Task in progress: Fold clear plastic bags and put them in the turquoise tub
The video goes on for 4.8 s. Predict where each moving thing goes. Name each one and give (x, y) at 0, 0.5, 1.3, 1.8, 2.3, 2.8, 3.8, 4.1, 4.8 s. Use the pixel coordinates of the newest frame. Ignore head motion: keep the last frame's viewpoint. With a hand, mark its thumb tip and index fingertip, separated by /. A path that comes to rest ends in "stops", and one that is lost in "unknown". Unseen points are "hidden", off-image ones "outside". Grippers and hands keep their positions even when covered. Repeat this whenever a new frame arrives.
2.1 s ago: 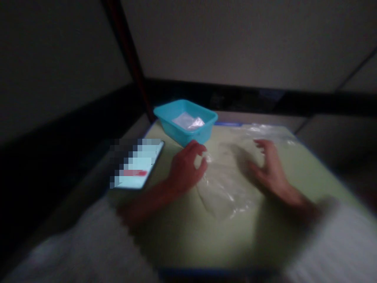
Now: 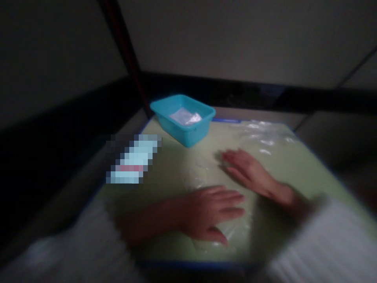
left hand: (229, 242)/(246, 215) (214, 169)/(213, 170) (206, 150)/(205, 139) (212, 173)/(216, 160) (222, 185)/(229, 172) (234, 248)/(249, 218) (232, 258)/(254, 227) (237, 237)/(239, 229) (218, 190)/(222, 170)
right hand: (228, 172)/(218, 162) (225, 177)/(218, 173) (219, 205)/(210, 196) (218, 212)/(206, 188) (229, 172)/(219, 162) (227, 173)/(219, 155) (231, 175)/(219, 160) (235, 168)/(226, 162) (224, 179)/(222, 155)

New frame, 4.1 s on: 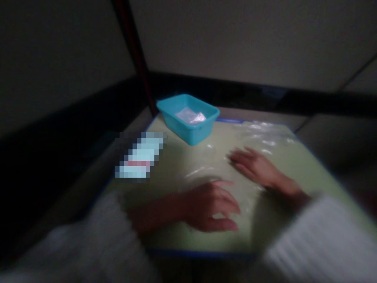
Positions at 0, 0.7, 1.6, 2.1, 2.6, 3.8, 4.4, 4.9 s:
left hand: (239, 229)/(241, 223) (220, 187)/(224, 168) (214, 185)/(220, 163) (199, 188)/(206, 165) (177, 171)/(182, 158) (201, 164)/(203, 163) (215, 186)/(214, 161) (218, 190)/(215, 163)
right hand: (237, 167)/(228, 161) (226, 177)/(224, 153) (229, 165)/(225, 150) (229, 163)/(226, 149) (230, 164)/(227, 148) (239, 173)/(229, 155) (222, 193)/(217, 160) (222, 198)/(217, 162)

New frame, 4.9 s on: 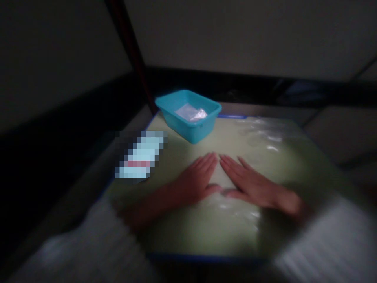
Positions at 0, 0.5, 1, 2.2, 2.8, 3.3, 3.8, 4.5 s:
left hand: (221, 190)/(218, 162) (210, 198)/(211, 161) (202, 189)/(203, 154) (222, 202)/(230, 212) (223, 203)/(229, 210) (226, 218)/(232, 212) (225, 207)/(219, 208) (239, 260)/(250, 233)
right hand: (226, 198)/(220, 161) (233, 199)/(226, 162) (243, 186)/(233, 157) (275, 223)/(263, 230) (262, 205)/(261, 213) (249, 171)/(245, 172) (252, 168)/(247, 169) (240, 171)/(228, 164)

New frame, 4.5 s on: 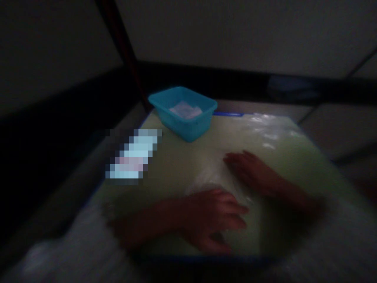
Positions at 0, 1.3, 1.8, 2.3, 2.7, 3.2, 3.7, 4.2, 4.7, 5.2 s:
clear plastic bag: (220, 189) (210, 188) (209, 187) (215, 195) (217, 198) (218, 198) (216, 198) (216, 199) (220, 181) (220, 164)
left hand: (234, 259)/(245, 231) (189, 146)/(193, 137) (191, 147)/(197, 144) (195, 150)/(198, 149) (212, 162)/(216, 160) (214, 161)/(217, 159) (209, 173)/(216, 174) (201, 170)/(211, 172) (199, 167)/(208, 177) (206, 171)/(202, 179)
right hand: (236, 170)/(224, 162) (243, 161)/(235, 152) (230, 201)/(213, 194) (238, 207)/(221, 209) (239, 161)/(236, 175) (237, 174)/(242, 184) (247, 244)/(242, 243) (252, 239)/(246, 244) (247, 192)/(248, 195) (247, 154)/(244, 163)

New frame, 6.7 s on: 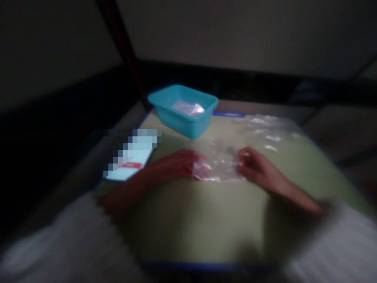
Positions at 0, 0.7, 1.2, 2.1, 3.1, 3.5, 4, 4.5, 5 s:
left hand: (199, 159)/(205, 159) (203, 166)/(198, 142) (202, 166)/(201, 146) (202, 162)/(197, 140) (206, 161)/(209, 153) (208, 172)/(210, 153) (193, 166)/(204, 161) (196, 174)/(204, 172) (203, 172)/(211, 157)
right hand: (237, 168)/(239, 158) (242, 166)/(239, 152) (242, 166)/(239, 153) (246, 159)/(241, 153) (238, 162)/(230, 152) (233, 172)/(226, 152) (234, 172)/(226, 153) (234, 172)/(228, 154) (235, 168)/(227, 152)

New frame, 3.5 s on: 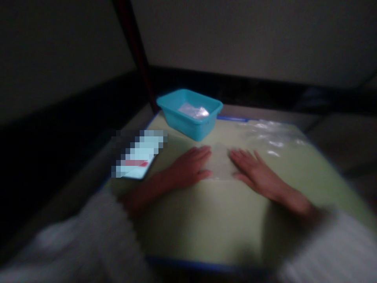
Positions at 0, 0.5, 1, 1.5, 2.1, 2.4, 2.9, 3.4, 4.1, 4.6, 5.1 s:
clear plastic bag: (221, 163) (221, 162) (220, 161) (221, 162) (220, 163) (220, 162) (222, 163) (225, 165) (228, 160) (225, 172) (225, 175)
left hand: (210, 174)/(213, 155) (196, 168)/(207, 163) (199, 175)/(206, 174) (206, 174)/(214, 160) (209, 178)/(212, 155) (208, 186)/(210, 153) (209, 185)/(209, 171) (207, 183)/(208, 172) (204, 163)/(207, 163) (207, 158)/(206, 159) (206, 181)/(209, 161)
right hand: (235, 175)/(229, 155) (235, 176)/(229, 156) (236, 175)/(230, 157) (237, 172)/(230, 155) (232, 177)/(227, 155) (236, 180)/(228, 158) (244, 180)/(245, 186) (248, 173)/(244, 172) (254, 160)/(251, 163) (248, 159)/(253, 162) (245, 162)/(250, 163)

